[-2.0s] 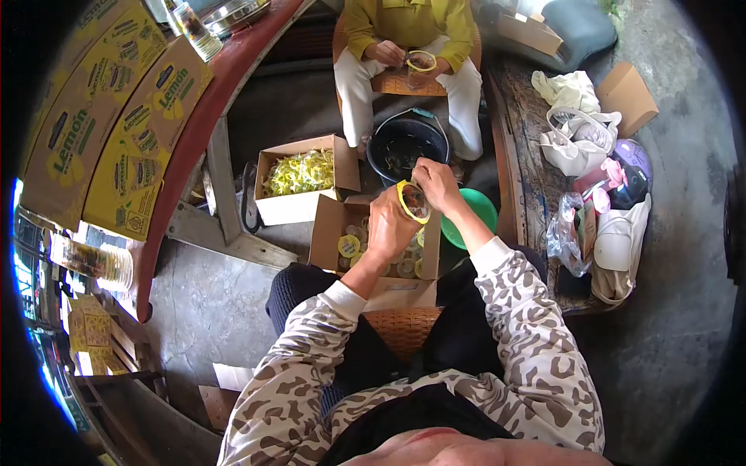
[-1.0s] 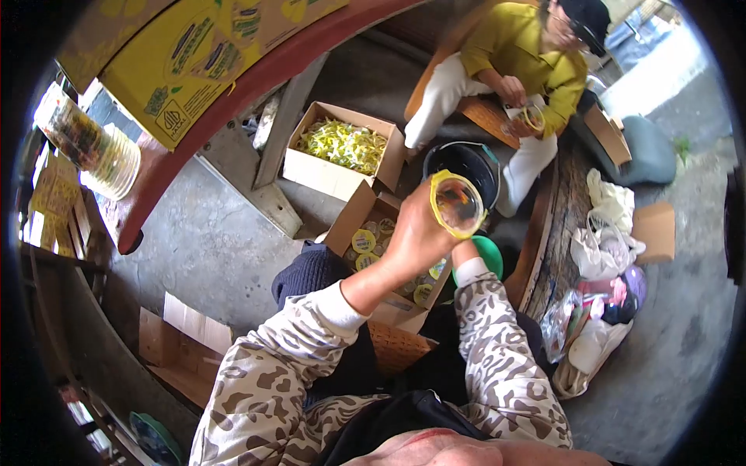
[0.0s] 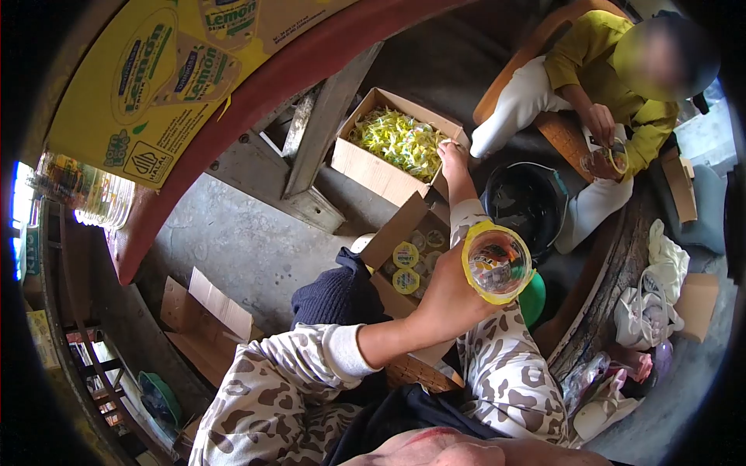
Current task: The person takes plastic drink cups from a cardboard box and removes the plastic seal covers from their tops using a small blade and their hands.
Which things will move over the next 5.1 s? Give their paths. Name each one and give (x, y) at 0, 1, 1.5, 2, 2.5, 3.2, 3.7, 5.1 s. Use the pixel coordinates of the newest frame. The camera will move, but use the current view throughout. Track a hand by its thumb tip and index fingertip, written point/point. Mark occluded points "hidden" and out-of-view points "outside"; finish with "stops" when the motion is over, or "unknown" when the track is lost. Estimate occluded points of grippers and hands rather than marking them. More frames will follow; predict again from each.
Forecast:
clear plastic cup with yellow rim: (497, 263) (508, 264) (513, 264) (507, 239) (506, 241) (521, 268) (516, 283) (507, 284)
left hand: (523, 286)/(508, 242) (527, 288)/(516, 246) (529, 284)/(520, 248) (526, 265)/(511, 227) (525, 269)/(511, 233) (527, 301)/(529, 259) (520, 314)/(526, 273) (513, 309)/(515, 263)
right hand: (447, 139)/(446, 136) (443, 134)/(442, 129) (441, 149)/(432, 138) (446, 216)/(442, 209) (431, 310)/(432, 300) (424, 317)/(429, 309) (480, 281)/(485, 277) (547, 324)/(552, 320)

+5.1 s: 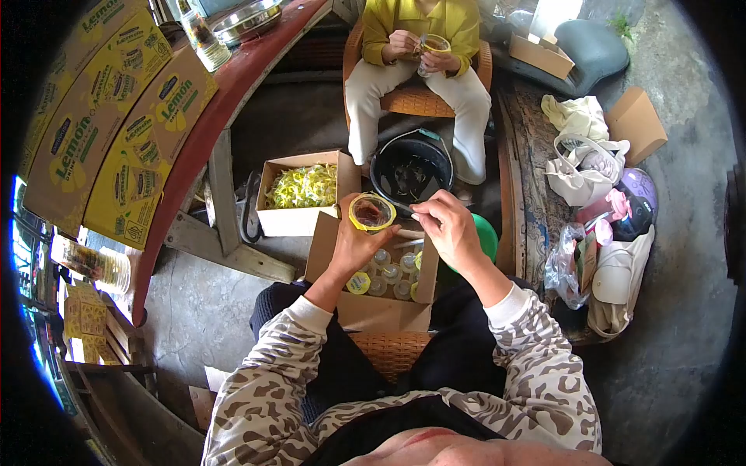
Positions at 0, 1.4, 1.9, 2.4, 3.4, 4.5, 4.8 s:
clear plastic cup with yellow rim: (372, 214) (363, 215) (371, 220) (376, 222) (374, 224) stops
left hand: (394, 229)/(366, 197) (385, 219)/(362, 206) (392, 226)/(373, 211) (395, 233)/(379, 212) (389, 242)/(382, 218) (387, 251)/(387, 223) (383, 250)/(384, 223)
right hand: (417, 217)/(417, 211) (401, 226)/(402, 223) (405, 227)/(403, 219) (408, 226)/(408, 220) (409, 231)/(411, 229) stops

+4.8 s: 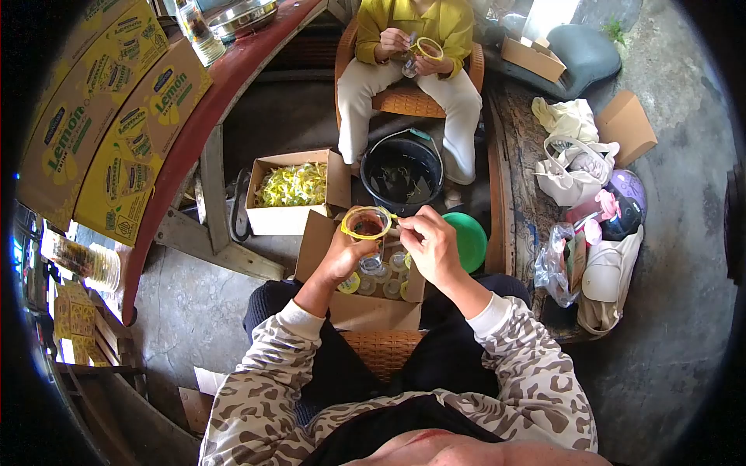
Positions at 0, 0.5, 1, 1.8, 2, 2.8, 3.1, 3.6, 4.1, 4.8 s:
left hand: (376, 247)/(376, 220) (378, 235)/(370, 201) (384, 233)/(369, 213) (380, 235)/(362, 211) (384, 241)/(362, 209) (379, 230)/(356, 207) (382, 234)/(360, 211) (372, 228)/(353, 208) (379, 230)/(354, 212) (369, 230)/(347, 203)

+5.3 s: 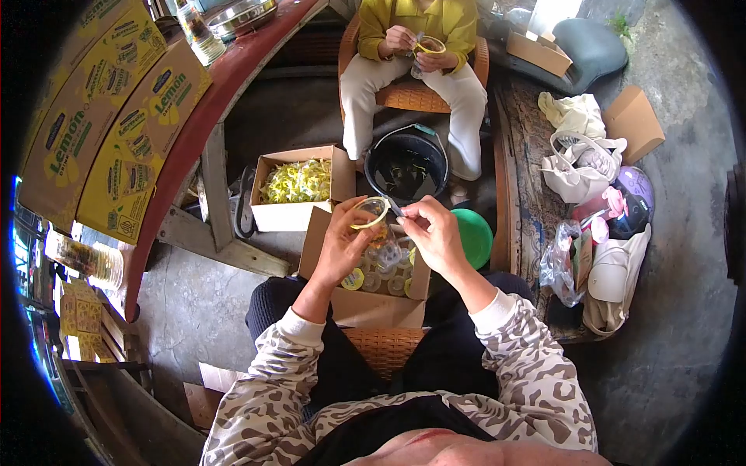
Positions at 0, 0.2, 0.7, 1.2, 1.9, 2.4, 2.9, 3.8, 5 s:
clear plastic cup with yellow rim: (373, 221) (372, 219) (376, 230) (381, 235) (376, 249) (381, 257) (391, 252) (386, 262) (390, 252)
small metal blade: (394, 207) (399, 203) (387, 213) (387, 215) (381, 214) (380, 232) (394, 230) (390, 238) (395, 229)
left hand: (377, 227)/(374, 209) (375, 225)/(371, 218) (372, 225)/(371, 215) (372, 224)/(372, 214) (366, 235)/(368, 226) (367, 243)/(369, 235) (379, 242)/(380, 234) (376, 250)/(376, 240) (384, 251)/(388, 241)
right hand: (402, 219)/(404, 213) (407, 215)/(409, 210) (402, 221)/(400, 216) (401, 222)/(401, 219) (395, 226)/(397, 223) (394, 245)/(391, 238) (404, 245)/(403, 237) (399, 252)/(398, 245) (404, 237)/(405, 235)

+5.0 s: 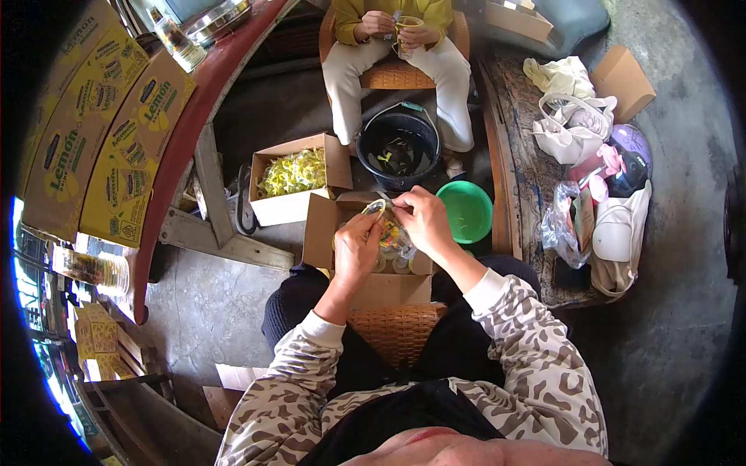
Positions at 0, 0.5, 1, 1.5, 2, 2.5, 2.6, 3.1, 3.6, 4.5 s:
clear plastic cup with yellow rim: (385, 224) (383, 226) (380, 226) (378, 220) (380, 222) (379, 221) (377, 219) (376, 220) (364, 216) (371, 216)
right hand: (397, 209)/(397, 206) (395, 221)/(393, 218) (395, 223)/(392, 214) (401, 212)/(401, 209) (397, 218)/(395, 213) (397, 216)/(396, 211) (398, 216)/(397, 211) (389, 225)/(385, 217) (397, 216)/(397, 211) (396, 215)/(397, 212)

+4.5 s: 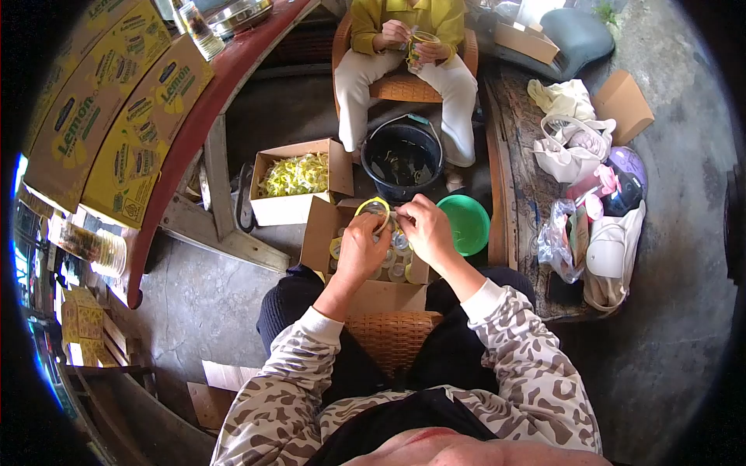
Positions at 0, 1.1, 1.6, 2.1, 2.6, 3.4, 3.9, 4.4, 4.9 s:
left hand: (387, 226)/(381, 224) (382, 224)/(378, 227) (377, 217)/(370, 223) (376, 213)/(365, 227) (372, 214)/(364, 228) (373, 216)/(368, 223) stops
right hand: (401, 219)/(402, 217) (397, 226)/(395, 218) (400, 215)/(396, 208) (404, 209)/(404, 200) (407, 209)/(408, 202) (411, 214)/(408, 203) (394, 230)/(389, 220) (393, 230)/(388, 222) (398, 223)/(395, 216)

